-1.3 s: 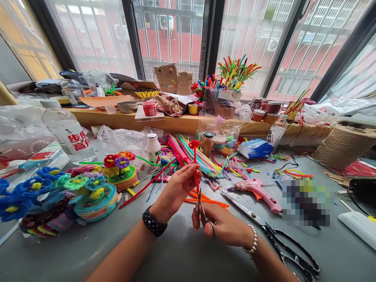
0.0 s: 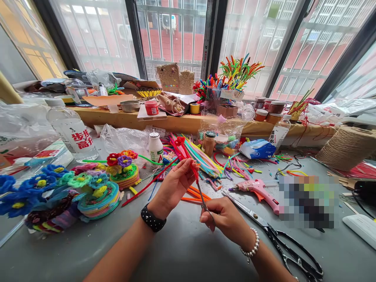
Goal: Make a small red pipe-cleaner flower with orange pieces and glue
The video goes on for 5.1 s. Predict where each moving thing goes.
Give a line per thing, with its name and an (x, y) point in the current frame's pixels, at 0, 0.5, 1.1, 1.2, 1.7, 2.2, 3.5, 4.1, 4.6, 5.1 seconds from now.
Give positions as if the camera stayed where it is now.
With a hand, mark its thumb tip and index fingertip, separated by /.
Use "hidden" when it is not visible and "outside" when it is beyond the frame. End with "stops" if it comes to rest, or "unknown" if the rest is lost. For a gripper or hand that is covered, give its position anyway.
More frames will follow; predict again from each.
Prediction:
left hand: (190, 163)/(191, 161) (192, 164)/(193, 163) (192, 164)/(193, 162) (195, 165)/(196, 164) (197, 167)/(198, 166) (195, 166)/(196, 165) (193, 165)/(193, 164) (194, 165)/(193, 166) (192, 164)/(192, 165) (197, 167)/(196, 168)
right hand: (199, 215)/(210, 229) (205, 219)/(206, 232) (208, 216)/(204, 233) (211, 220)/(204, 236) (210, 224)/(206, 236) (213, 219)/(204, 234) (194, 214)/(203, 231) (194, 217)/(201, 231) (196, 214)/(202, 231) (204, 218)/(202, 232)

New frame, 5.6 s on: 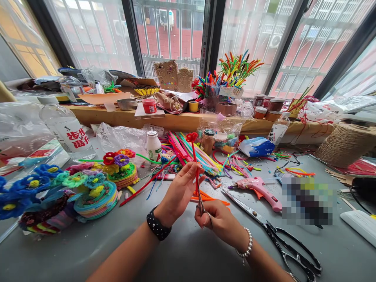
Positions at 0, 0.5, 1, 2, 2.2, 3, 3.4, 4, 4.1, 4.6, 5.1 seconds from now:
red pipe-cleaner flower: (194, 159) (195, 159) (194, 159) (196, 159) (197, 159) (194, 159) (192, 158) (202, 162) (197, 162) (190, 160) (191, 161)
small metal scissors: (200, 203) (200, 203) (201, 202) (200, 202) (201, 203) (203, 203) (216, 186) (221, 190) (219, 189) (208, 194) (201, 205)
left hand: (195, 166)/(195, 167) (196, 166)/(196, 167) (195, 166)/(196, 166) (196, 165)/(196, 166) (197, 166)/(198, 168) (195, 165)/(195, 167) (195, 164)/(196, 170) (204, 170)/(207, 175) (203, 170)/(206, 172) (194, 165)/(193, 163) (195, 166)/(195, 165)
right hand: (202, 217)/(202, 230) (203, 215)/(202, 232) (203, 212)/(203, 230) (202, 214)/(204, 230) (205, 215)/(202, 233) (199, 210)/(207, 229) (208, 195)/(205, 212) (206, 198)/(205, 208) (206, 196)/(208, 206) (214, 205)/(196, 218) (208, 223)/(197, 244)

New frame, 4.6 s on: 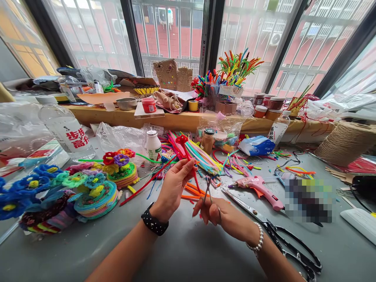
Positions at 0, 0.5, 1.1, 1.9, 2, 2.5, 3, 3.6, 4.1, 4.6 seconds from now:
small metal scissors: (208, 193) (201, 204) (202, 205) (199, 203) (199, 204) (203, 203) (203, 196) (202, 198) (200, 204) (202, 203)
left hand: (194, 164)/(193, 162) (195, 165)/(195, 164) (193, 163)/(193, 163) (197, 165)/(196, 165) (195, 164)/(194, 164) (194, 164)/(193, 163) (194, 163)/(194, 163) (198, 168)/(198, 168) (197, 166)/(197, 167) (194, 165)/(192, 166)
right hand: (214, 204)/(196, 217) (208, 222)/(198, 243) (199, 216)/(207, 241) (200, 217)/(198, 244) (200, 214)/(199, 242) (201, 213)/(202, 239) (210, 210)/(200, 235) (212, 217)/(200, 240) (204, 218)/(202, 242) (200, 214)/(205, 237)

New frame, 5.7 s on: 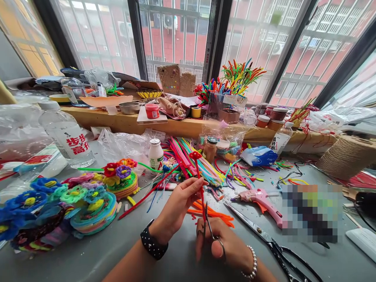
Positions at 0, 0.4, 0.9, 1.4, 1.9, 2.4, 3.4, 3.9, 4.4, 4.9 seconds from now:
red pipe-cleaner flower: (199, 175) (200, 177) (197, 175) (206, 182) (202, 178) (200, 175) (203, 180) (203, 180) (201, 179) (199, 177)
left hand: (202, 182)/(205, 184) (204, 184)/(207, 187) (201, 180)/(204, 184) (210, 188)/(211, 194) (207, 184)/(209, 185) (201, 180)/(208, 182) (209, 187)/(209, 184) (210, 187)/(210, 187) (207, 185)/(207, 185) (204, 182)/(206, 181)
right hand: (220, 250)/(195, 264) (212, 244)/(201, 264) (223, 243)/(198, 260) (218, 254)/(203, 268) (208, 241)/(206, 262) (201, 240)/(205, 257) (211, 242)/(203, 260) (216, 243)/(203, 266) (207, 237)/(202, 259) (210, 235)/(201, 262)

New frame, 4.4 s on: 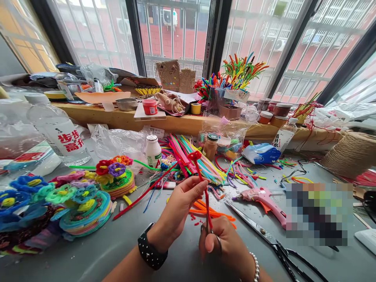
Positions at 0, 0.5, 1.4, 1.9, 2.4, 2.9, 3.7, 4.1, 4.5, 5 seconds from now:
small metal scissors: (209, 222) (210, 219) (208, 228) (209, 231) (209, 226) (207, 226) (209, 227) (206, 227) (205, 224) (207, 228)
left hand: (207, 183)/(207, 184) (204, 181)/(206, 180) (204, 181)/(208, 177) (204, 182)/(208, 179) (203, 181)/(207, 175) (208, 185)/(210, 181) (206, 184)/(208, 177) (202, 180)/(199, 181) (207, 184)/(203, 188) (204, 182)/(200, 185)
right hand: (207, 242)/(202, 264) (211, 240)/(201, 268) (217, 257)/outside (228, 256)/outside (223, 254)/outside (199, 245)/(200, 265) (206, 250)/(208, 275) (200, 249)/(213, 264) (216, 255)/(206, 279) (201, 247)/(204, 269)

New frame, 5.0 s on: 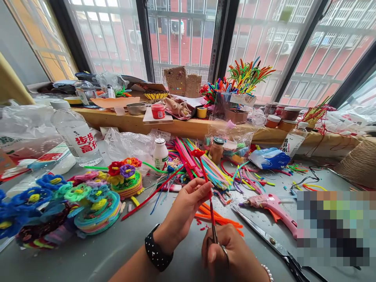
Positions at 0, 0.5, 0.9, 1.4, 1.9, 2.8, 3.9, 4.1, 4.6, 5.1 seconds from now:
red pipe-cleaner flower: (206, 179) (206, 177) (213, 182) (210, 180) (205, 177) (207, 178) (207, 177) (206, 176) (199, 172) (210, 177)
small metal scissors: (214, 232) (214, 223) (216, 224) (216, 230) (213, 226) (212, 232) (215, 226) (214, 224) (215, 231) (215, 230)
left hand: (211, 185)/(207, 188) (209, 184)/(209, 185) (217, 191)/(217, 195) (215, 188)/(213, 192) (210, 183)/(207, 188) (212, 184)/(210, 189) (213, 188)/(211, 189) (211, 185)/(210, 187) (205, 181)/(203, 182) (217, 188)/(215, 193)
right hand: (209, 251)/(211, 275) (222, 255)/(204, 276) (225, 261)/(204, 281) (213, 251)/(218, 276) (222, 254)/outside (229, 269)/outside (234, 258)/outside (227, 254)/outside (211, 251)/(221, 278) (236, 268)/outside

